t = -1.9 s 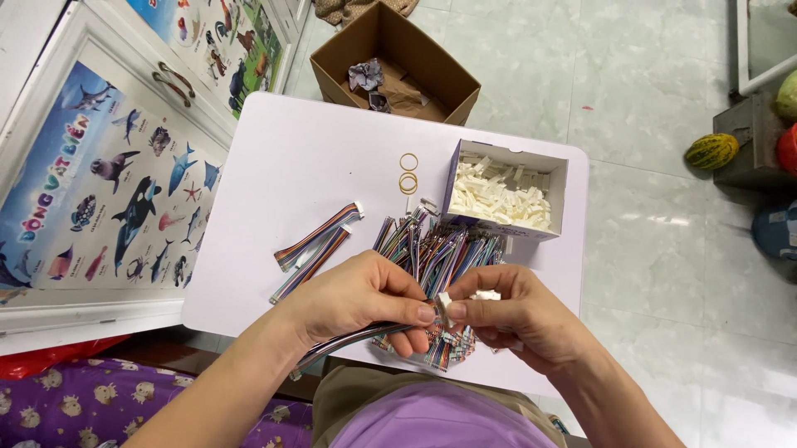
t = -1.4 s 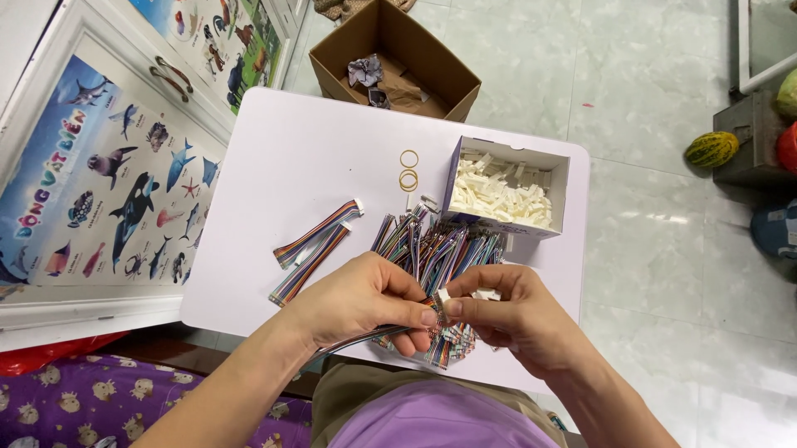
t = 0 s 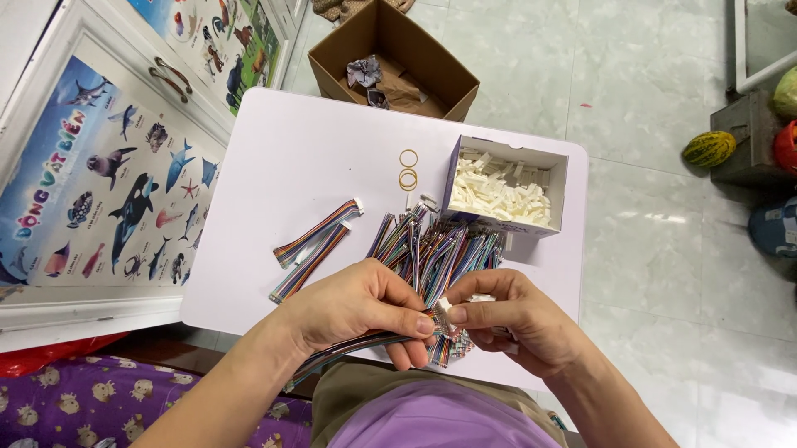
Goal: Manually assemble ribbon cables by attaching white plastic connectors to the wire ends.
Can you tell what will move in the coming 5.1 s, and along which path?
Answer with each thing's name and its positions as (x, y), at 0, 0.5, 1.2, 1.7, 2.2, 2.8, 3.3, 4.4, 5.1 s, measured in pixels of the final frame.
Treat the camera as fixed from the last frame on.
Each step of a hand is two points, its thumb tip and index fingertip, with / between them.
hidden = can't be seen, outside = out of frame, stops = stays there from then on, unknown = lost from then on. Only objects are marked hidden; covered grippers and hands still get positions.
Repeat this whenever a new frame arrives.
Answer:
rainbow ribbon cable: (361, 342) (362, 335) (365, 335) (365, 340) (370, 337) (364, 344) (365, 341) (367, 344) (362, 317)

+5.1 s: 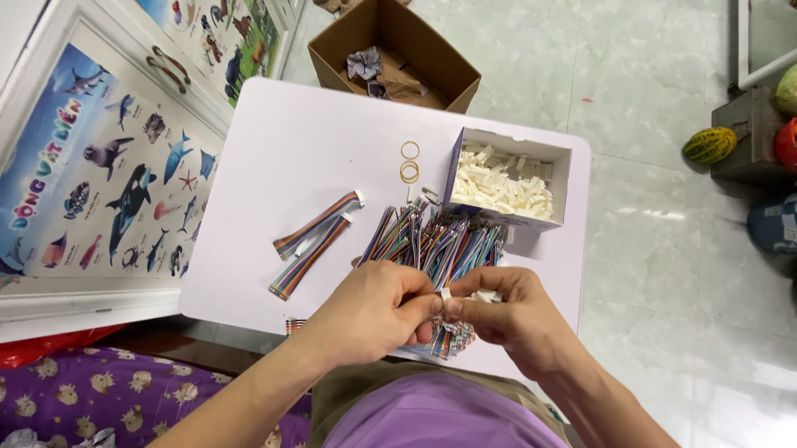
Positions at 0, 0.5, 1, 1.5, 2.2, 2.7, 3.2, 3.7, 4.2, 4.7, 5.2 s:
rainbow ribbon cable: (366, 314) (369, 307) (369, 310) (375, 294) (384, 284) (382, 278) (383, 281) (385, 281) (385, 280) (379, 283) (372, 282)
white plastic connector: (446, 297) (446, 293) (445, 297) (456, 291) (455, 286) (457, 284) (454, 283) (452, 283) (454, 286) (450, 286) (447, 283)
left hand: (438, 306)/(435, 324) (436, 303)/(421, 317) (437, 301)/(428, 314) (438, 304)/(428, 297) (430, 301)/(422, 301) (429, 299)/(421, 299) (427, 300)/(416, 308) (429, 297)/(420, 306) (430, 300)/(417, 307) (423, 302)/(410, 310) (425, 297)/(411, 303)
right hand: (452, 308)/(451, 303) (455, 303)/(453, 298) (452, 304)/(451, 302) (464, 299)/(462, 298) (463, 291)/(457, 286) (467, 287)/(457, 284) (464, 288)/(455, 283) (460, 288)/(453, 281) (465, 290)/(455, 285) (459, 293)/(451, 288) (457, 290)/(451, 285)

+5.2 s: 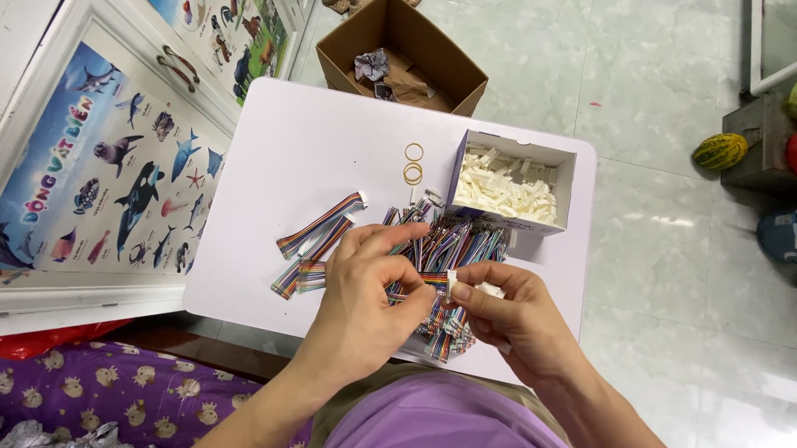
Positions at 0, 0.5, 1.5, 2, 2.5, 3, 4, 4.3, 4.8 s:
rainbow ribbon cable: (376, 279) (383, 280) (379, 268) (398, 305) (392, 298) (402, 287) (411, 270) (408, 275) (298, 221)
white plastic connector: (451, 281) (451, 283) (450, 275) (455, 291) (460, 282) (469, 270) (459, 269) (455, 277) (403, 234)
handful of white plastic connectors: (491, 290) (489, 289) (485, 286) (492, 291) (493, 288) (507, 317) (493, 281) (487, 288) (508, 306)
left hand: (429, 295)/(415, 301) (433, 300)/(421, 303) (429, 291)/(420, 294) (434, 286)/(422, 291) (442, 281)/(434, 282) (458, 310)/(453, 292) (446, 297)/(434, 290) (439, 300)/(432, 292) (338, 215)/(338, 192)
right hand: (461, 288)/(455, 283) (461, 288)/(456, 282) (457, 279)/(451, 277) (466, 293)/(458, 291) (465, 289)/(461, 287) (482, 271)/(472, 270) (467, 275)/(461, 271) (461, 281)/(453, 279) (503, 266)/(482, 274)

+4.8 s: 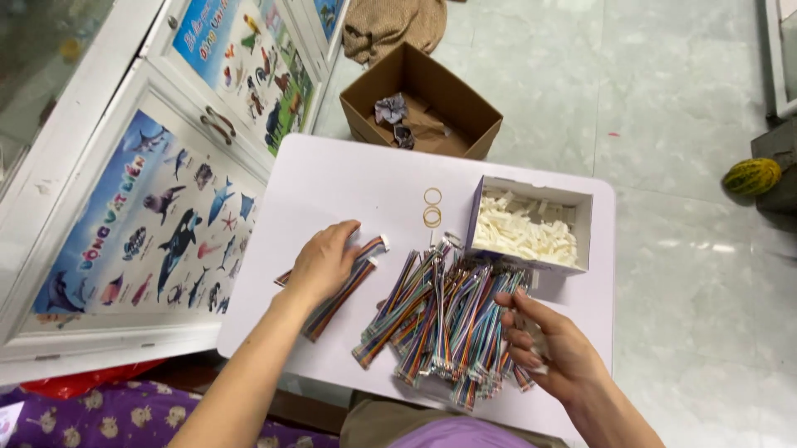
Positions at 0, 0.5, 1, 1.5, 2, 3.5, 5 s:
white plastic connector: (419, 270) (367, 231) stops
rainbow ribbon cable: hidden (396, 289) (455, 299) (452, 295) (441, 329) (426, 367) (402, 368)
handful of white plastic connectors: (529, 336) (531, 351) (514, 353) (495, 356) hidden (522, 388) (525, 341)
left hand: (358, 248)/(358, 225) (379, 335)/(369, 309) (439, 320)/(438, 309) (460, 326)/(471, 329) (435, 262)/(453, 263) (467, 347)/(478, 355) (461, 352)/(458, 369)
right hand: (522, 294)/(501, 302) (516, 313)/(492, 316) (447, 348)/(453, 368) (462, 359)/(459, 371) (464, 397)/(468, 412) (485, 338)/(466, 326) (489, 346)/(476, 340)

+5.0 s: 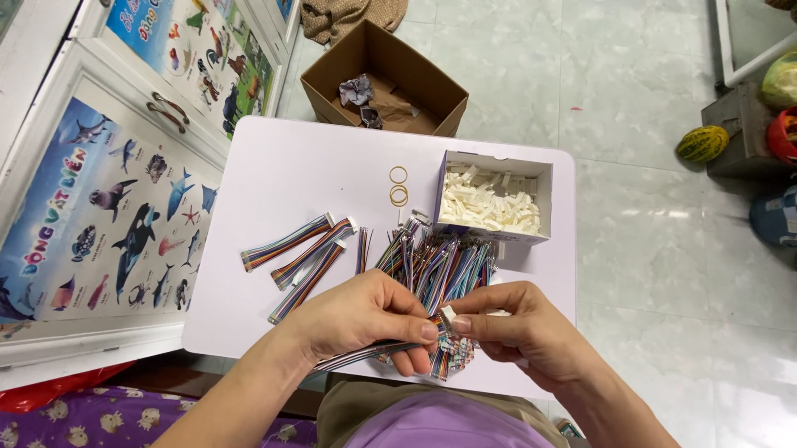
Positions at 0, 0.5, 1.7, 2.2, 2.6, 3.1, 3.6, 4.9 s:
rainbow ribbon cable: (376, 350) (376, 347) (379, 344) (377, 339) (379, 338) (380, 334) (372, 326) (301, 251)
white plastic connector: (448, 316) (445, 314) (437, 315) (443, 299) (442, 298) (446, 300) (443, 303) (348, 223)
handful of white plastic connectors: (497, 315) (497, 312) (484, 313) (500, 334) (493, 318) hidden hidden (506, 304)
left hand: (434, 329)/(433, 346) (433, 329)/(430, 343) (429, 323)/(423, 342) (423, 295)/(432, 315) (423, 300)/(421, 318) (423, 302)/(422, 309) (424, 312)/(424, 317) (348, 241)/(344, 238)
right hand: (463, 322)/(451, 318) (461, 320)/(449, 315) (441, 321)/(439, 318) (456, 303)/(447, 301) (454, 308)/(447, 304) (455, 311)/(451, 306) (450, 313)/(448, 312) (487, 263)/(467, 278)

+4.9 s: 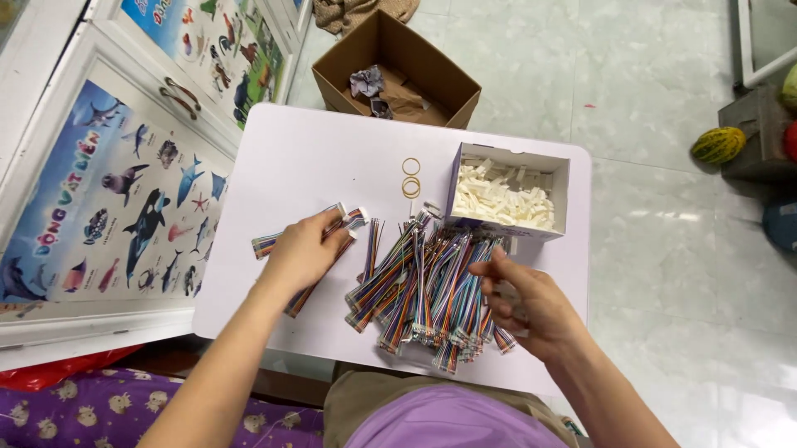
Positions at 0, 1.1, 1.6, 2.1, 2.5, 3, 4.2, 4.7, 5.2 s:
rainbow ribbon cable: hidden (454, 259) (428, 323) (439, 345) (437, 336) (427, 346) (380, 346) stops
left hand: (352, 235)/(347, 232) (458, 314)/(473, 313) (446, 267)/(458, 278) (467, 303)/(477, 316) (464, 299)/(477, 307) (456, 293)/(469, 311) (436, 324)/(438, 342) stops
right hand: (492, 260)/(471, 275) (461, 331)/(462, 352) (466, 344)/(456, 357) (489, 267)/(463, 288) (481, 264)/(470, 296) (470, 267)/(452, 282) (467, 309)/(456, 312) (473, 311)/(462, 312) (471, 316)/(455, 310)

